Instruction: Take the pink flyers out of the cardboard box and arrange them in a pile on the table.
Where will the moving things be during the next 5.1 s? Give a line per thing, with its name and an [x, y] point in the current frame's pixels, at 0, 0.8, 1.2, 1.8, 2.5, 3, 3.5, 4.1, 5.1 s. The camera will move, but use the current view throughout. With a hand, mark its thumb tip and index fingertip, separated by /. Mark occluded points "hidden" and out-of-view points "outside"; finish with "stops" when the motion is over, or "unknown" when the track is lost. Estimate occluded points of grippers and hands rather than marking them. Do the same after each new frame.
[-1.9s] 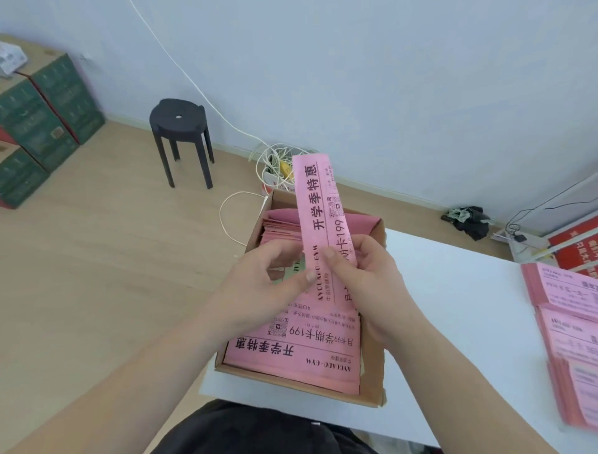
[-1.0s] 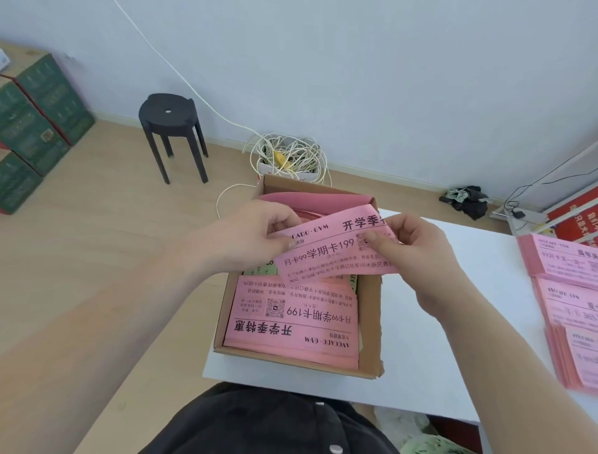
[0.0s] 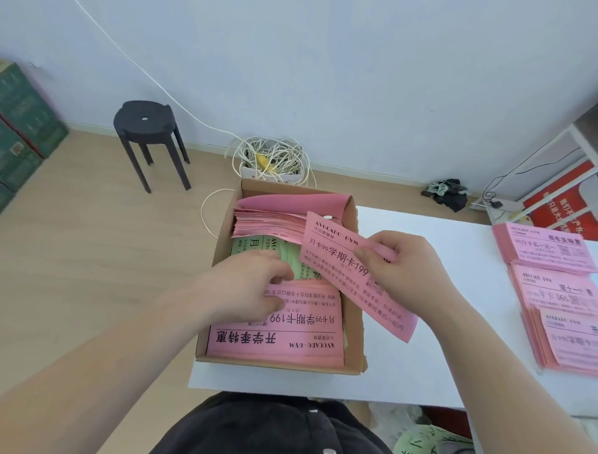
thin bunch of pink 199 flyers: [357, 275] [346, 274] [357, 277] [468, 300] [481, 291] [443, 327] [498, 325] [547, 344] [575, 341]
left hand: [286, 299]/[295, 270] [264, 275]/[289, 284] [296, 272]/[301, 229] [459, 230]/[463, 271] [492, 274]/[492, 280] [447, 310]/[446, 321] [501, 306]/[506, 321] [566, 323]/[547, 332] [418, 259]/[427, 254]
right hand: [360, 246]/[358, 256] [367, 254]/[355, 270] [389, 262]/[377, 273] [538, 282]/[537, 294] [582, 317]/[573, 317] [539, 342]/[537, 353] outside/[596, 331] outside [429, 275]/[420, 264]

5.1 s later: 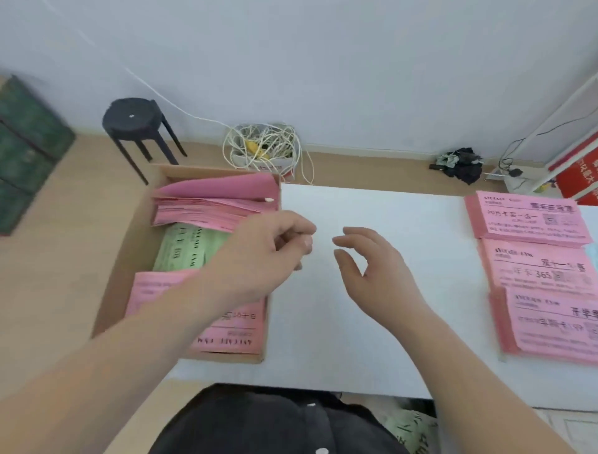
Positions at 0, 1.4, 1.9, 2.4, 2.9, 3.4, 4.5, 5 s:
stack of pink 199 flyers: [194, 314] [209, 265] [362, 275] [372, 302] [373, 303] [374, 299] [385, 302] [386, 299]
left hand: [305, 237]/[317, 231] [170, 239]/[185, 232] [321, 255]/[319, 240] [336, 314]/[342, 295] [358, 361]/[374, 336] [360, 363]/[372, 346] [360, 339]/[368, 319] [362, 313]/[366, 323]
right hand: [340, 254]/[334, 243] [245, 236]/[239, 218] [381, 261]/[366, 243] [377, 303]/[371, 292] [383, 307]/[373, 306] [378, 293]/[376, 311] [388, 296]/[395, 320] [389, 294]/[390, 316]

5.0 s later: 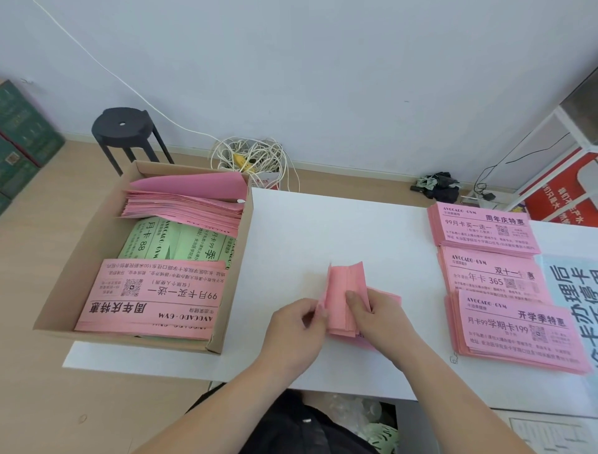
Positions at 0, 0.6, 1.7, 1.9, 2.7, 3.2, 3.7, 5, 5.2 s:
stack of pink 199 flyers: [353, 301] [343, 301] [351, 275] [352, 289] [348, 284] [420, 299] [500, 341] [485, 341] [487, 343]
left hand: [324, 309]/[328, 319] [306, 315]/[311, 282] [312, 269]/[318, 263] [318, 291]/[318, 279] [308, 283]/[318, 272] [384, 274]/[395, 274] [483, 308]/[481, 295] [493, 352]/[504, 278] [512, 360]/[500, 278]
right hand: [351, 292]/[351, 313] [345, 288]/[343, 306] [422, 293]/[421, 282] [420, 296]/[421, 283] [416, 293]/[408, 262] [507, 279]/[507, 265] [576, 324]/outside [514, 368]/[510, 279] [516, 368]/[513, 279]

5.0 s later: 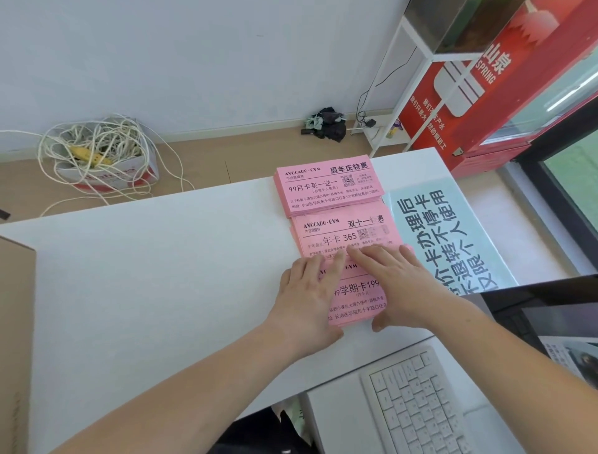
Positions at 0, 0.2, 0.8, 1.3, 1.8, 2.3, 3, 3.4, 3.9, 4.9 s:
stack of pink 199 flyers: [363, 287] [364, 289] [373, 284] [390, 271] stops
stack of pink anniversary flyers: outside outside outside outside outside outside outside outside [161, 335] [177, 332]
left hand: [345, 323]/[340, 245] [357, 329]/[336, 247] [322, 323]/[332, 290] [183, 319]/[195, 298] outside outside outside outside [113, 356]/[113, 332] [100, 383]/[103, 345]
right hand: [367, 327]/[351, 240] [369, 327]/[353, 239] [344, 334]/[322, 250] [221, 303]/[221, 270] outside outside outside outside [164, 325]/[166, 299] [169, 330]/[171, 321]

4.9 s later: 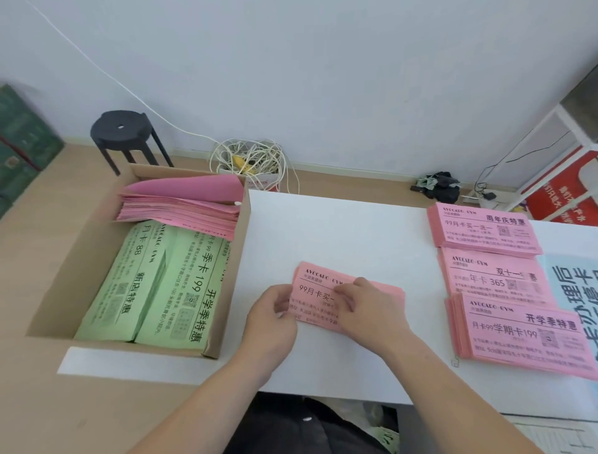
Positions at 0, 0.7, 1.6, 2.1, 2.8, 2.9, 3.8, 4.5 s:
left hand: [284, 315]/[294, 287] [290, 312]/[298, 289] [299, 314]/[310, 295] [296, 290]/[292, 281] [304, 327]/[315, 306] [294, 320]/[303, 296] [321, 322]/[333, 317] [324, 332]/[333, 299]
right hand: [340, 296]/[334, 292] [328, 284]/[346, 302] [313, 322]/[333, 285] [346, 314]/[331, 294] [334, 300]/[339, 304] [329, 296]/[332, 302] [325, 291]/[325, 300] [335, 282]/[333, 301]

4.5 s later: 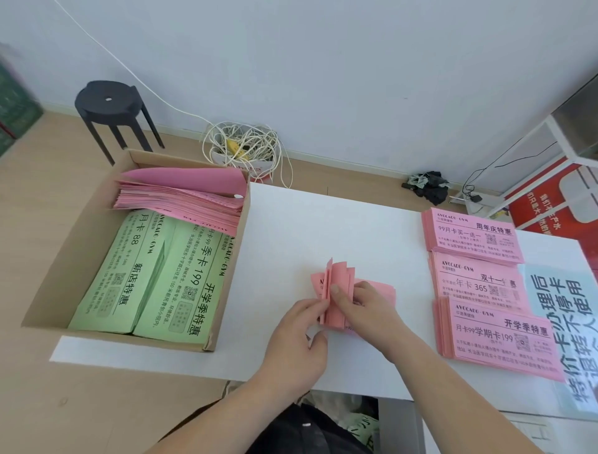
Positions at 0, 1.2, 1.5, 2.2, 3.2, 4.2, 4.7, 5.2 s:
stack of pink anniversary flyers: [346, 298] [342, 299] [341, 300] [351, 300] [344, 297] [355, 288] [354, 290] [369, 298]
left hand: [321, 331]/[331, 299] [297, 330]/[312, 317] [291, 316]/[288, 289] [321, 300]/[325, 289] [310, 336]/[317, 316] [297, 288]/[326, 263] [297, 286]/[316, 256] [313, 281]/[336, 255]
right hand: [334, 283]/[329, 300] [339, 288]/[335, 308] [334, 288]/[332, 311] [344, 312]/[331, 296] [366, 316]/[361, 311] [398, 289]/[390, 274] [408, 288]/[397, 268] [427, 286]/[425, 259]

